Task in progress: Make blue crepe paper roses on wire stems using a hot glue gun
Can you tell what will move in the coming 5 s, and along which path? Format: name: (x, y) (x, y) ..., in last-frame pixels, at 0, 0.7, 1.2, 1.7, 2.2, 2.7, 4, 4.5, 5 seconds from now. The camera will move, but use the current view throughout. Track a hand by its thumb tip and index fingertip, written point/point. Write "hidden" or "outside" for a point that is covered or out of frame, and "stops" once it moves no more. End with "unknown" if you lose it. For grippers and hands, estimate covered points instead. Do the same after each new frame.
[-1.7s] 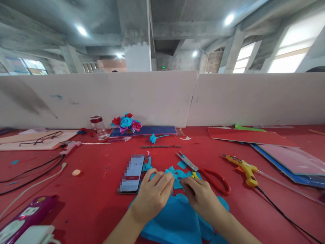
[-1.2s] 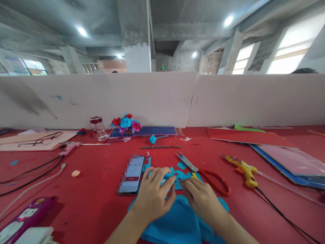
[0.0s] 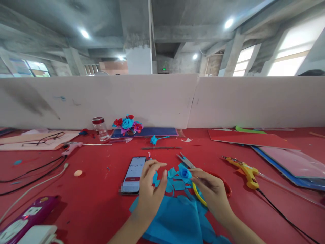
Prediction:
blue paper rose on wire stem: (185, 174) (187, 204) (185, 195) (192, 193) (158, 145) (154, 148) (150, 143) (155, 145) (165, 149)
blue crepe paper petal: hidden hidden hidden hidden hidden hidden (169, 179) (174, 171) (173, 175)
left hand: (164, 172)/(167, 167) (186, 190)/(189, 193) (179, 188)/(188, 195) (178, 188)/(187, 197) (161, 166)/(164, 162) (165, 166)/(166, 166) (153, 160)/(157, 165) (164, 166)/(162, 164) (170, 173)/(167, 170)
right hand: (192, 177)/(189, 177) (185, 194)/(182, 196) (181, 189)/(179, 194) (182, 190)/(184, 196) (183, 181)/(181, 179) (181, 183)/(180, 184) (171, 192)/(168, 190) (177, 169)/(177, 176) (173, 178)/(176, 184)

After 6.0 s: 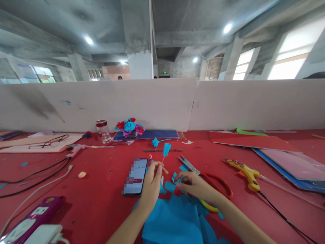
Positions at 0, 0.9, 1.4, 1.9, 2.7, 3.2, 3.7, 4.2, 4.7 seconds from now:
blue paper rose on wire stem: (167, 149) (166, 151) (173, 156) (174, 153) (179, 158) stops
yellow hot glue gun: (247, 171) (247, 171) (245, 163) (243, 158) (214, 177) (211, 179) stops
left hand: (162, 165)/(164, 167) (164, 166)/(166, 168) (169, 170)/(172, 172) (169, 171)/(171, 171) (167, 172)/(170, 173) stops

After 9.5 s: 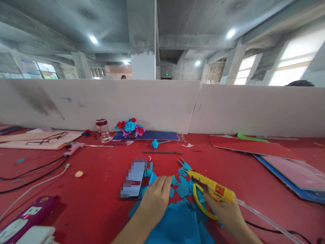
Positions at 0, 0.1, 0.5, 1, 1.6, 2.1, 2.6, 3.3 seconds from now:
blue paper rose on wire stem: (185, 168) (185, 168) (185, 169) (185, 169) (182, 162) (182, 177) (179, 181) (184, 188)
yellow hot glue gun: (214, 188) (215, 188) (213, 188) (222, 185) (232, 181) (234, 179) (236, 181) (233, 181)
left hand: (164, 187)/(172, 178) (164, 187)/(172, 178) (163, 189)/(172, 178) (162, 189)/(172, 178) (168, 175)/(171, 175) (169, 178)/(172, 179) (169, 179)/(173, 179) (171, 180)/(176, 183)

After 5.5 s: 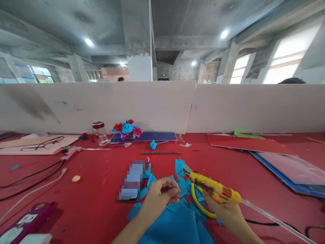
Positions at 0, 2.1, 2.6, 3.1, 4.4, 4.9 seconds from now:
blue paper rose on wire stem: (179, 166) (178, 166) (179, 166) (179, 166) (158, 154) (157, 153)
yellow hot glue gun: (217, 188) hidden (215, 189) (213, 189) (235, 176) (235, 176)
blue crepe paper petal: (183, 188) (183, 188) (183, 188) (183, 188) (183, 188) (176, 188)
left hand: (182, 187)/(178, 189) (181, 187)/(176, 188) (181, 188)/(177, 189) (181, 188)/(177, 190) (164, 171)/(162, 172) (163, 169)/(161, 170)

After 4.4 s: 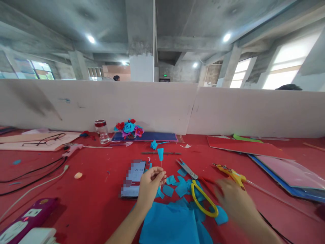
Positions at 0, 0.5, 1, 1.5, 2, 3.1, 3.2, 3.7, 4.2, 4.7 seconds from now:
blue paper rose on wire stem: (160, 154) (159, 153) (163, 155) (174, 161) (177, 164) (178, 164) (178, 164) (180, 166) stops
blue crepe paper petal: (181, 190) (178, 187) (175, 181) (187, 165) (184, 166) (183, 168) stops
left hand: (166, 170)/(164, 172) (165, 169)/(163, 169) (168, 172)/(166, 171) (178, 180)/(174, 181) (182, 183)/(177, 183) (182, 184)/(177, 184) (182, 184)/(178, 185) (184, 186)/(179, 188) stops
right hand: (218, 186)/(216, 190) (180, 195)/(175, 197) (185, 191)/(175, 184) (187, 168)/(188, 172) (184, 169)/(187, 175) (190, 170)/(180, 166) (190, 169)/(181, 166) (185, 169)/(184, 171) (183, 169)/(184, 171) (182, 168)/(183, 168)

